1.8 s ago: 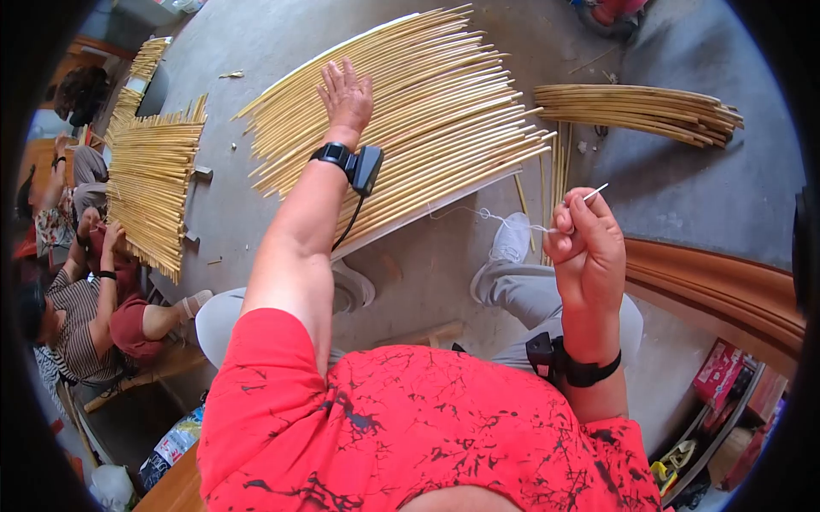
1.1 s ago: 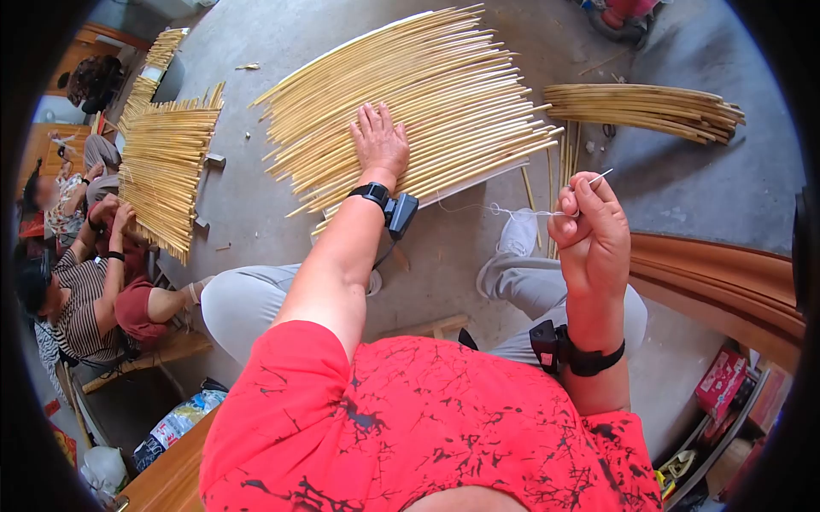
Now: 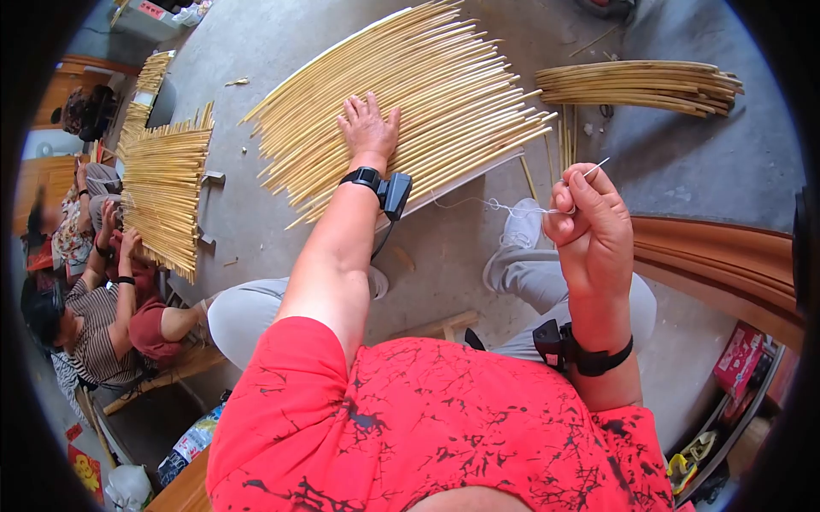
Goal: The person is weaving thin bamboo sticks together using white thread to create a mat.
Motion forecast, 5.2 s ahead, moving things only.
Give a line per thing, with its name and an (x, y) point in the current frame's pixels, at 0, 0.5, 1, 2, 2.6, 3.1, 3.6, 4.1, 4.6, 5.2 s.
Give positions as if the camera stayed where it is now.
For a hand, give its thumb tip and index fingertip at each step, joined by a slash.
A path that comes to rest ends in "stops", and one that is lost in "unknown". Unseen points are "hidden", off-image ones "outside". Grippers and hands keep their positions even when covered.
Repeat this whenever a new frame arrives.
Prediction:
needle with white thread: (594, 168) (600, 169) (608, 179) (668, 511) (647, 359) (620, 377) (559, 362) (300, 257) (233, 298) (235, 294)
red-handled scissors: hidden hidden hidden hidden hidden hidden (648, 413) (576, 289) (582, 287) (582, 287)
left hand: (396, 105)/(367, 88) (392, 106)/(363, 87) (423, 166)/(404, 138) (420, 164)/(403, 137) (421, 162)/(400, 134) (556, 304)/(591, 273) (559, 348)/(555, 355) (271, 242)/(277, 239) (222, 294)/(223, 292) (217, 293)/(220, 287)
right hand: (582, 170)/(574, 173) (588, 173)/(578, 174) (599, 179)/(588, 180) unknown

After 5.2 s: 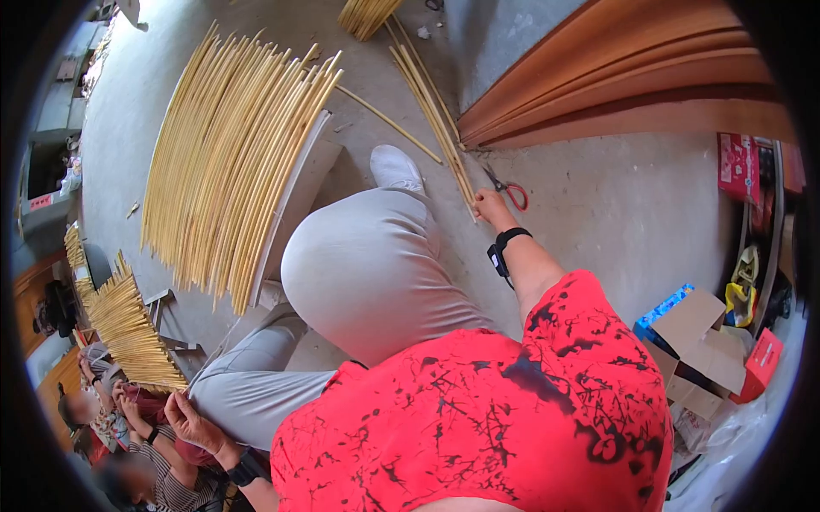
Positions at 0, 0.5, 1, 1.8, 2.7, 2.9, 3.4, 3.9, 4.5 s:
bamboo stick: (429, 115) (429, 115) (429, 115) hidden (423, 98) (425, 97) (409, 93) stops
thin bamboo stick: (439, 138) (419, 143) (406, 140) stops
right hand: (474, 199)/(475, 199) (464, 209)/(469, 208) (462, 196)/(470, 191) (455, 149)/(459, 153) (462, 159)/(466, 155) (466, 158)/(465, 155) (444, 132)/(446, 126) (435, 149)/(434, 148) (430, 152)/(428, 148)

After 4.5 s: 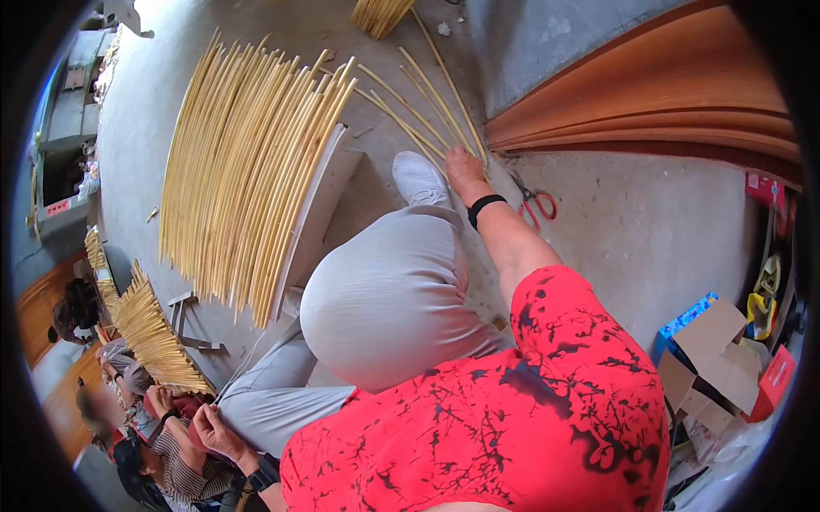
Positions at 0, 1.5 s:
needle with white thread: (215, 401) (219, 357)
bamboo stick: (436, 99) (326, 189)
left hand: (205, 405)/(207, 403) (214, 358)/(212, 355)
right hand: (453, 158)/(451, 153) (372, 96)/(371, 99)

